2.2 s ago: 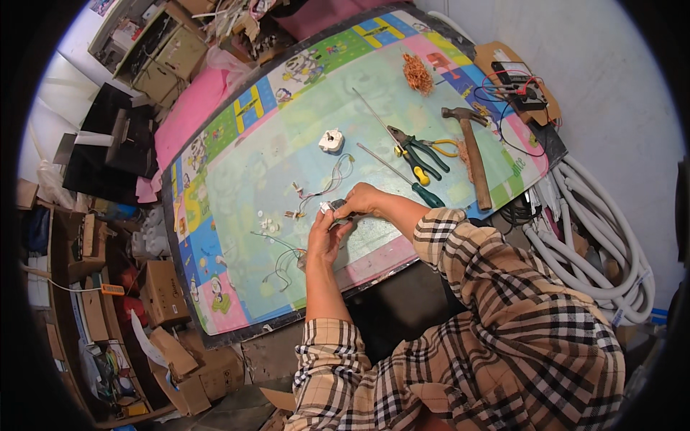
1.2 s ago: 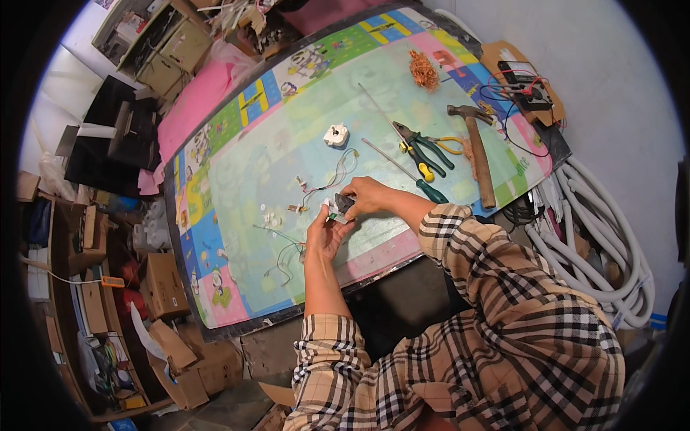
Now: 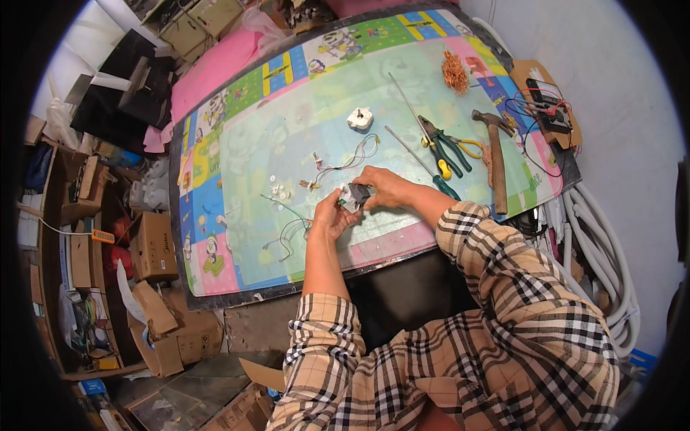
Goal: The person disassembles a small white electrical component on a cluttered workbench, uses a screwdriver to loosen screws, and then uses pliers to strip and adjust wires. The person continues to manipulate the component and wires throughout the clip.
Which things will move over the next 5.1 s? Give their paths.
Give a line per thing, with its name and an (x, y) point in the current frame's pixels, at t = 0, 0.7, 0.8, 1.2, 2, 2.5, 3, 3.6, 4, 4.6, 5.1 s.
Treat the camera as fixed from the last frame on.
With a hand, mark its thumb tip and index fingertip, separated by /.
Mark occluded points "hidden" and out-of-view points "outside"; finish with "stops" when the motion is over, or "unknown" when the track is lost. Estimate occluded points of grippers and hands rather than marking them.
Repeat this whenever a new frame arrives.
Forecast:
white and black electrical component: (354, 197) (363, 197) (367, 196) (365, 196) (367, 189) (366, 194) (367, 196) (369, 198) (368, 198) (359, 189) (354, 186)
left hand: (337, 187)/(351, 191) (346, 186)/(357, 195) (350, 183)/(360, 195) (346, 183)/(361, 200) (361, 181)/(354, 182) (355, 181)/(361, 187) (354, 180)/(366, 190) (355, 184)/(370, 198) (356, 184)/(371, 198) (360, 188)/(344, 188) (359, 191)/(344, 189)
right hand: (369, 210)/(354, 184) (374, 211)/(360, 187) (375, 210)/(363, 186) (372, 210)/(361, 188) (366, 174)/(369, 187) (361, 168)/(371, 194) (359, 174)/(374, 197) (359, 174)/(380, 195) (358, 174)/(381, 200) (370, 173)/(381, 181) (377, 181)/(380, 180)

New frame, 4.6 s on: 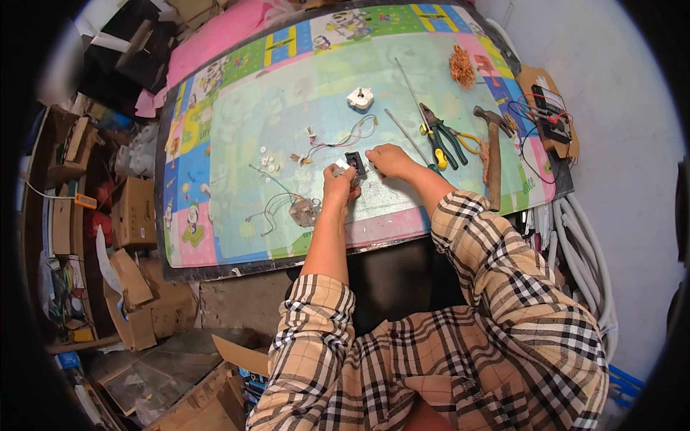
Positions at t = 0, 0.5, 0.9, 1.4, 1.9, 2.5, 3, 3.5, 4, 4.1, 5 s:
white and black electrical component: (350, 169) (346, 166) (335, 164) (332, 163) (332, 160) (311, 156) (305, 153) (301, 160) (300, 158) (303, 158) (315, 159)
green-handled pliers: (437, 131) (437, 131) (437, 131) (433, 129) (448, 117) (384, 156) (378, 155) (362, 173) (365, 171) (364, 170) (360, 174)
left hand: (352, 168)/(336, 167) (350, 171)/(335, 168) (339, 167)/(333, 173) (335, 167)/(333, 165) (337, 165)/(328, 161) (319, 162)/(298, 161) (313, 159)/(294, 160) (309, 165)/(281, 163) (312, 165)/(279, 160) (314, 166)/(281, 157) (325, 169)/(292, 157)
right hand: (364, 154)/(374, 164) (371, 164)/(373, 163) (402, 143)/(403, 142) (441, 145)/(453, 137) (450, 118)/(453, 118) (389, 183)/(375, 175) (393, 181)/(365, 174) (386, 193)/(376, 185) (387, 195)/(380, 184) (387, 194)/(376, 182) (381, 192)/(383, 174)

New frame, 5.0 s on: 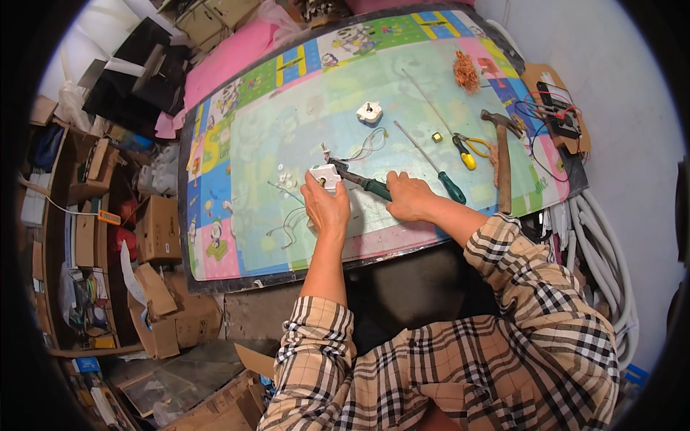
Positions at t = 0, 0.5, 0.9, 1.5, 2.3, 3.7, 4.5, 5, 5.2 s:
left hand: (339, 184)/(306, 173) (348, 183)/(316, 172) (347, 182)/(322, 181) (347, 180)/(321, 180) (343, 180)/(319, 183) (349, 181)/(325, 173) (349, 180)/(325, 173) (345, 175)/(327, 175) (349, 177)/(324, 169)
right hand: (395, 203)/(396, 186) (394, 198)/(398, 195) (390, 198)/(396, 186) (380, 200)/(389, 186) (377, 193)/(385, 178) (377, 200)/(386, 196) (382, 199)/(390, 198) (381, 197)/(387, 197) (382, 203)/(387, 204)

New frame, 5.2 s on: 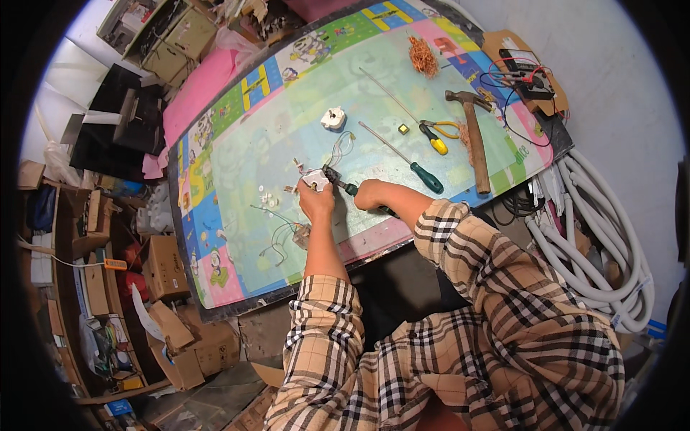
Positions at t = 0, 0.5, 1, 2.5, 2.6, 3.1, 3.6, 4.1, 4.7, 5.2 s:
white and black electrical component: (318, 179) (312, 180) (314, 179) (309, 182) (308, 181) (310, 180) (319, 175) (318, 183) (308, 183) (305, 188)
left hand: (328, 185)/(303, 181) (322, 188)/(298, 181) (323, 188)/(301, 179) (318, 193)/(291, 182) (317, 193)/(289, 182) (319, 192)/(290, 179) (329, 189)/(301, 171) (324, 189)/(309, 188) (304, 187)/(307, 195) (294, 187)/(310, 193)
right hand: (363, 204)/(369, 204) (361, 204)/(369, 202) (359, 203)/(368, 204) (372, 200)/(370, 184) (373, 199)/(371, 183) (376, 203)/(374, 187) (373, 202)/(376, 198) (376, 203)/(377, 187) (362, 213)/(366, 213) (365, 214)/(369, 212)

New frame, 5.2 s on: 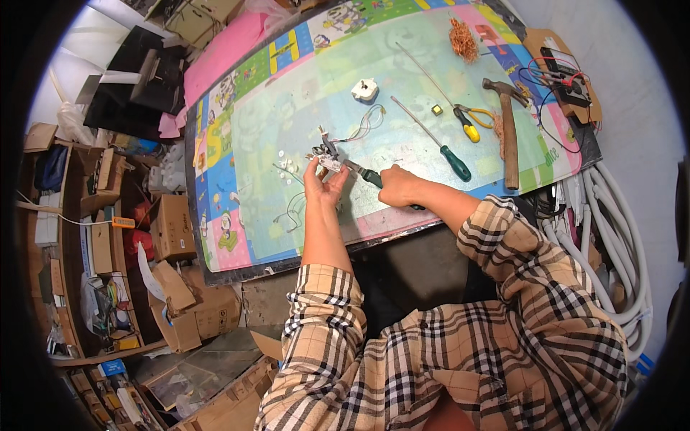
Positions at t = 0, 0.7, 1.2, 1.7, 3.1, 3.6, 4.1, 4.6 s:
white and black electrical component: (327, 157) (331, 147) (327, 148) (329, 157) (330, 157) (336, 156) (340, 158) (351, 159)
green-handled pliers: (373, 178) (377, 140) (381, 152) (368, 179) (373, 160) (374, 162) (376, 159) (384, 164)
left hand: (316, 155)/(331, 163) (322, 154)/(332, 156) (320, 154)/(326, 155) (318, 156)/(329, 164) (338, 160)/(321, 161) (348, 163)/(319, 156) (353, 168)/(324, 156) (347, 175)/(333, 146)
right hand: (387, 192)/(391, 191) (376, 153)/(372, 159) (376, 165)/(380, 167) (373, 193)/(370, 195) (393, 178)/(389, 168) (394, 176)/(388, 169) (394, 175)/(393, 174) (399, 184)/(399, 178)

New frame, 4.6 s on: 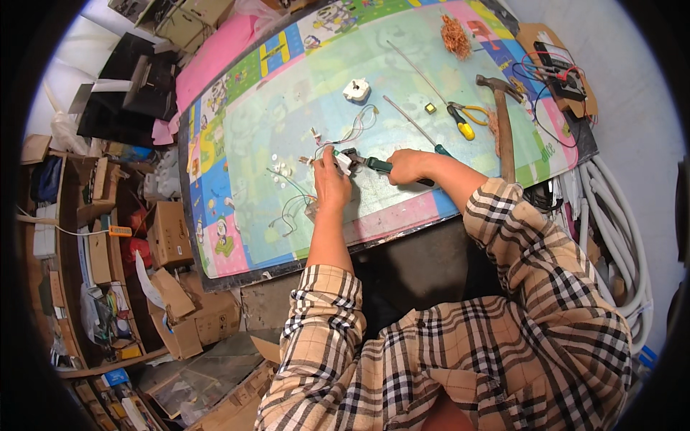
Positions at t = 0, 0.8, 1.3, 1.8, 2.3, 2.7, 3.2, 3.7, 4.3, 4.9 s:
white and black electrical component: (345, 161) (339, 169) (339, 166) (345, 162) (340, 158) (340, 158) (335, 149) (334, 146) (336, 151) (334, 152)
green-handled pliers: (378, 165) (378, 179) (382, 178) (379, 173) (373, 168) stops
left hand: (342, 176)/(327, 148) (342, 175)/(323, 160) (347, 169)/(330, 161) (336, 157)/(336, 167) (329, 155)/(333, 163) (332, 155)/(334, 160) (328, 152)/(314, 152) (321, 158)/(317, 159) (317, 154)/(321, 157) (322, 150)/(330, 157)
right hand: (394, 184)/(394, 178) (402, 190)/(398, 175) (407, 191)/(410, 180) (396, 183)/(400, 170) (393, 175)/(396, 160) (394, 181)/(398, 162) (396, 175)/(401, 159) stops

